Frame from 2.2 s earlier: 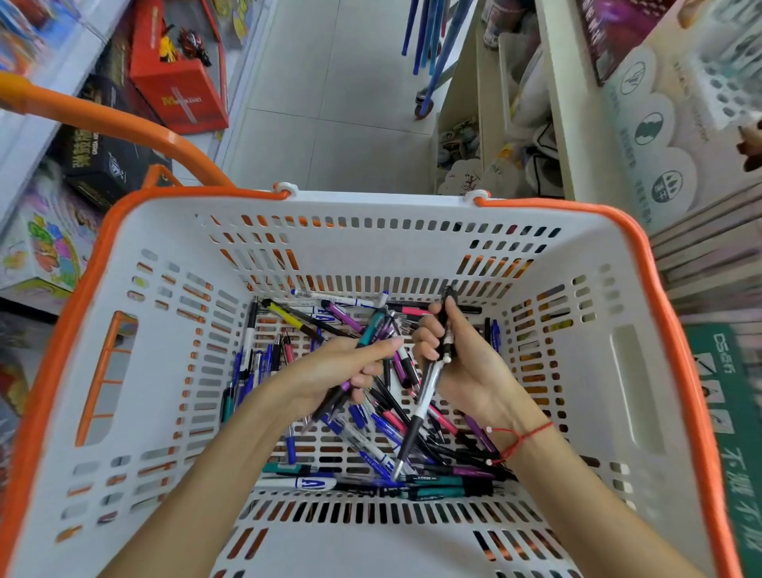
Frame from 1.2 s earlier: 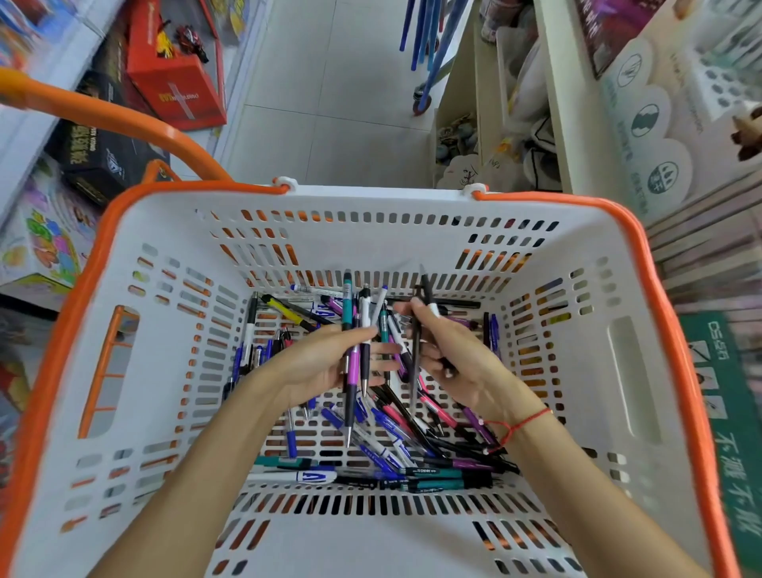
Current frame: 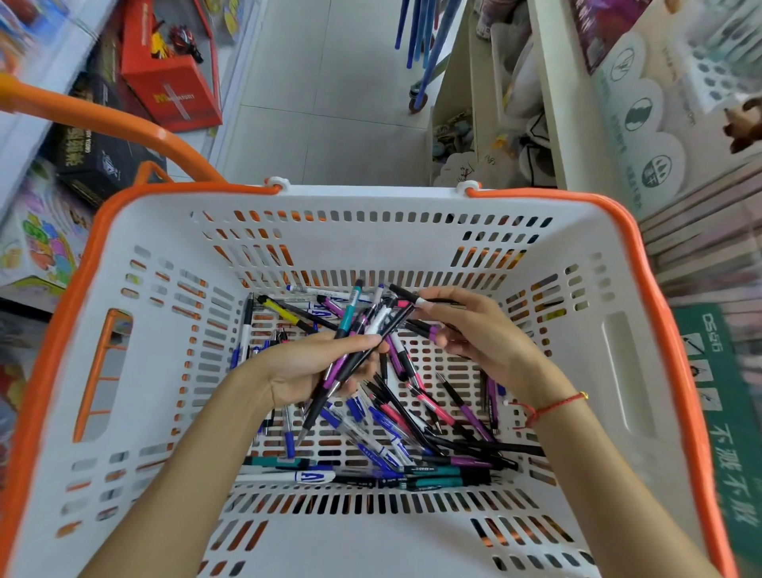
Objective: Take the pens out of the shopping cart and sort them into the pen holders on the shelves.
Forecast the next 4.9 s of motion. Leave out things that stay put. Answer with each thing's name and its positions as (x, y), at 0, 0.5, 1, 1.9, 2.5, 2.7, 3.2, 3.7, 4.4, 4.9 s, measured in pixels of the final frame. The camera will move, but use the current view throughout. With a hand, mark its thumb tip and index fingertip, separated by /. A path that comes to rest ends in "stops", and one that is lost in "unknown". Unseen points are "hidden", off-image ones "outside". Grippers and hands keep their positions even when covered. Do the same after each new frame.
teal pen with black grip: (345, 324) (348, 338) (425, 286) outside outside outside outside hidden outside outside
purple pen with black grip: (333, 372) (337, 385) (403, 349) outside outside outside outside hidden outside outside
white pen with black grip: (363, 340) (364, 354) (448, 310) outside outside outside outside hidden hidden hidden
white pen with black grip: (426, 305) (395, 381) (469, 316) outside hidden hidden hidden hidden hidden hidden
black pen: (371, 346) (369, 361) (436, 345) outside outside outside outside hidden outside hidden
left hand: (384, 342)/(397, 356) (391, 363)/(390, 369) (480, 328)/(473, 333) outside unknown
right hand: (421, 307)/(415, 301) (393, 380)/(397, 376) (478, 251)/(479, 234) outside unknown

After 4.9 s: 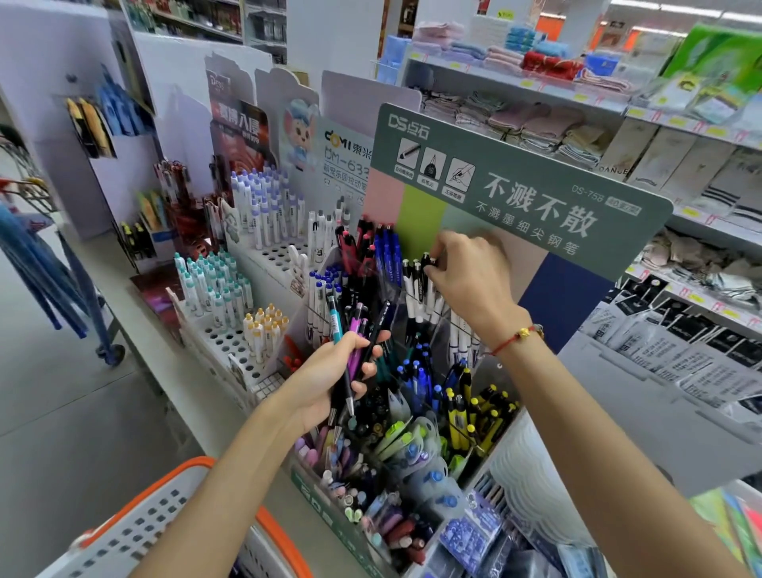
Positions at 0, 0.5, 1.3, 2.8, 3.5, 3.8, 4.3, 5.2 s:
teal pen with black grip: (341, 348) (328, 347) (282, 353) (413, 356) (416, 339) (411, 343) (416, 337) (381, 354)
purple pen with black grip: (354, 343) (342, 336) (292, 350) (431, 349) (553, 309) (502, 348) stops
purple pen with black grip: hidden (351, 336) (300, 345) (509, 344) (516, 350) stops
black pen: (376, 333) (361, 340) (358, 319) hidden hidden hidden hidden hidden
left hand: (371, 341)/(394, 336) (363, 338)/(380, 357) (304, 337)/(303, 344) (429, 340)/(441, 352) (444, 324)/(460, 314) (419, 321)/(438, 330) (420, 324)/(428, 311) (359, 367)/(379, 346)
right hand: (430, 260)/(435, 253) (364, 307)/(372, 313) (356, 301)/(358, 297) (519, 309)/(527, 298) (593, 283)/(606, 276) (504, 317)/(515, 301) (422, 297)/(419, 299) (393, 334)/(392, 328)

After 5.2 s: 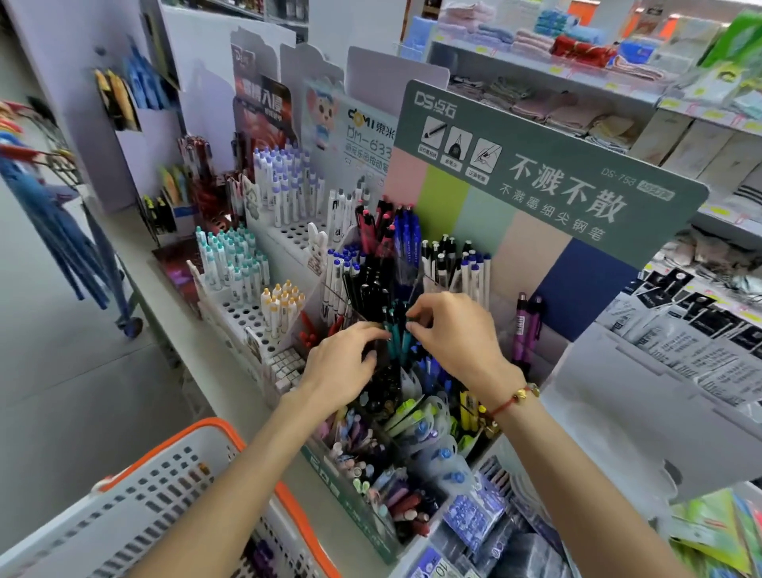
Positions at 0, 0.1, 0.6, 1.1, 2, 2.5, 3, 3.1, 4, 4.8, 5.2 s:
left hand: (374, 345)/(394, 326) (371, 347)/(387, 326) (246, 442)/(256, 433) outside outside outside outside outside outside outside outside
right hand: (409, 314)/(408, 308) (407, 317)/(400, 306) (276, 445)/(273, 445) outside outside outside outside outside outside outside outside

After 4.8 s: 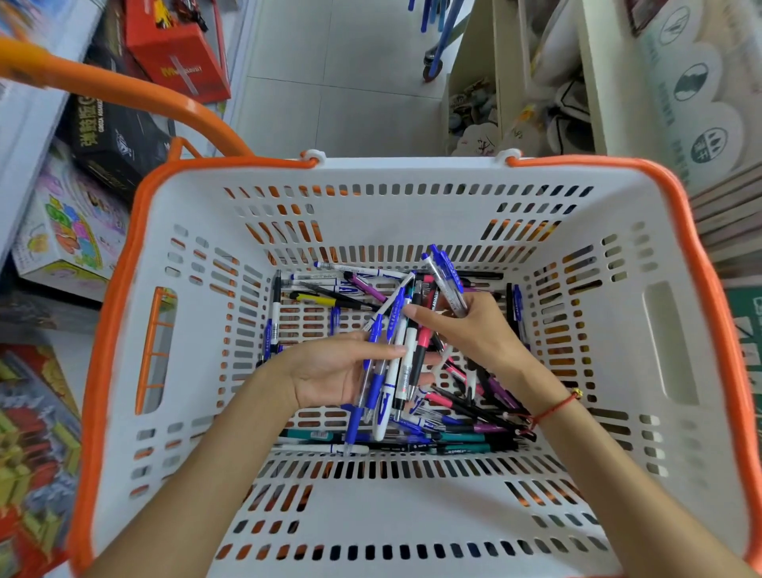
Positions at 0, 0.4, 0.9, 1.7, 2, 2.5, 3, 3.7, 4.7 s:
bunch of blue and white pens: (385, 364) (376, 352) (340, 340) (324, 329) (350, 331) (363, 360) (362, 362) (329, 334) (361, 358)
white pen with blue clip: (433, 378) (428, 390) (431, 338) (432, 394) (432, 415) (426, 417) (418, 418) (421, 336) (411, 372)
slim black pen: hidden hidden hidden hidden hidden hidden hidden (458, 380) (423, 374)
clear blue pen: (448, 284) (466, 277) (504, 248) (420, 313) (451, 287) (446, 297) (437, 299) (518, 298) (478, 330)
left hand: (405, 355)/(418, 351) (407, 351)/(405, 333) (358, 313)/(374, 311) (347, 294)/(360, 305) (382, 302)/(378, 300) (393, 340)/(400, 350) (396, 344)/(417, 353) (360, 298)/(367, 306) (409, 343)/(391, 364)
right hand: (404, 308)/(452, 328) (422, 285)/(454, 326) (441, 267)/(469, 307) (396, 324)/(389, 321) (404, 303)/(410, 339) (399, 313)/(416, 345) (391, 320)/(412, 348) (484, 280)/(466, 297) (464, 301)/(467, 320)

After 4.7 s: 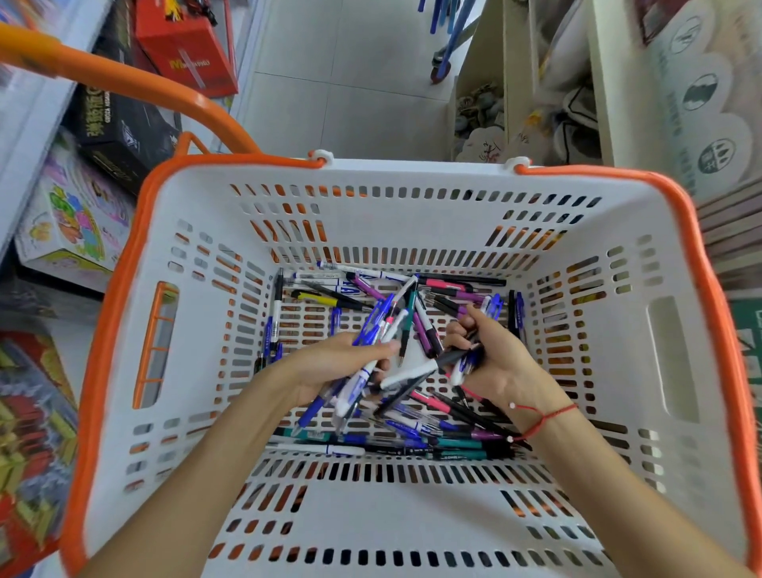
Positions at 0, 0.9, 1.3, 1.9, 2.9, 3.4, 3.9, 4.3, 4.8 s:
bunch of blue and white pens: (361, 358) (360, 346) (348, 348) (326, 319) (329, 323) (342, 335) (349, 341) (356, 343) (357, 345)
white pen with blue clip: (411, 373) (453, 304) (450, 292) (432, 309) (450, 318) (439, 334) (425, 302) (400, 315) (383, 319)
slim black pen: (423, 375) (399, 335) hidden hidden (349, 311) (367, 324) (377, 333) (384, 336) (380, 349)
clear blue pen: (479, 334) (457, 298) (461, 289) (448, 303) (454, 314) (459, 313) (426, 308) (393, 310) (376, 312)
left hand: (410, 344)/(390, 364) (410, 343)/(410, 347) (395, 323)/(400, 326) (368, 277)/(367, 298) (352, 290)/(364, 279) (367, 310)/(380, 293) (374, 310)/(385, 300) (383, 315)/(394, 316) (389, 317)/(401, 314)
right hand: (466, 304)/(469, 322) (408, 315)/(420, 339) (431, 288)/(447, 297) (388, 325)/(394, 311) (419, 308)/(414, 323) (442, 297)/(422, 302) (421, 315)/(404, 311) (401, 332)/(394, 288) (391, 335)/(375, 298)

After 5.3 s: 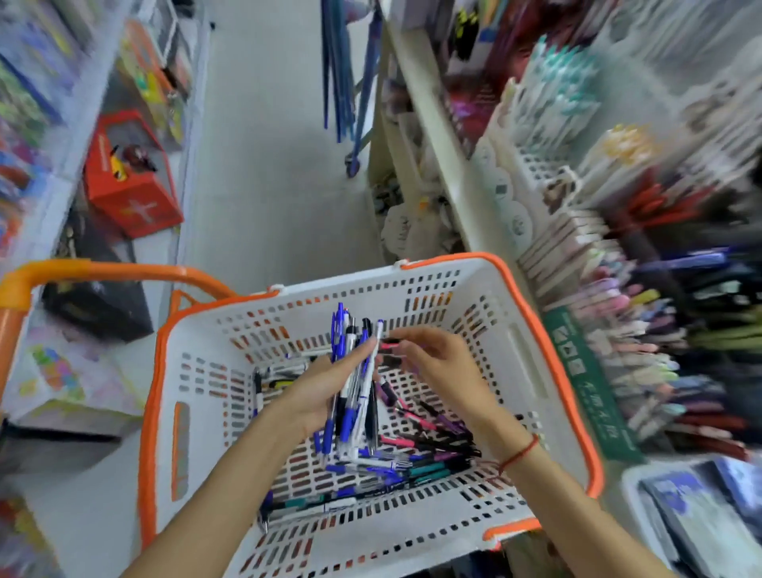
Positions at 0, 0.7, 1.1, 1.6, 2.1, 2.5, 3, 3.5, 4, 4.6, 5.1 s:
bunch of blue and white pens: (351, 381) (569, 361) (729, 322) outside outside outside (700, 238) (717, 236) (734, 251) (750, 237) outside
white pen with blue clip: (367, 384) (586, 376) outside outside outside outside outside outside outside hidden hidden
slim black pen: (370, 399) hidden hidden outside outside outside outside outside hidden hidden hidden
clear blue pen: (355, 393) (565, 371) (738, 345) outside outside outside (704, 244) (727, 240) (744, 278) outside outside
left hand: (383, 341)/(384, 358) (640, 310)/(625, 346) outside outside outside outside (760, 185)/(760, 200) outside outside outside outside
right hand: (403, 341)/(389, 337) (641, 303)/(625, 312) outside outside outside outside outside outside outside outside outside

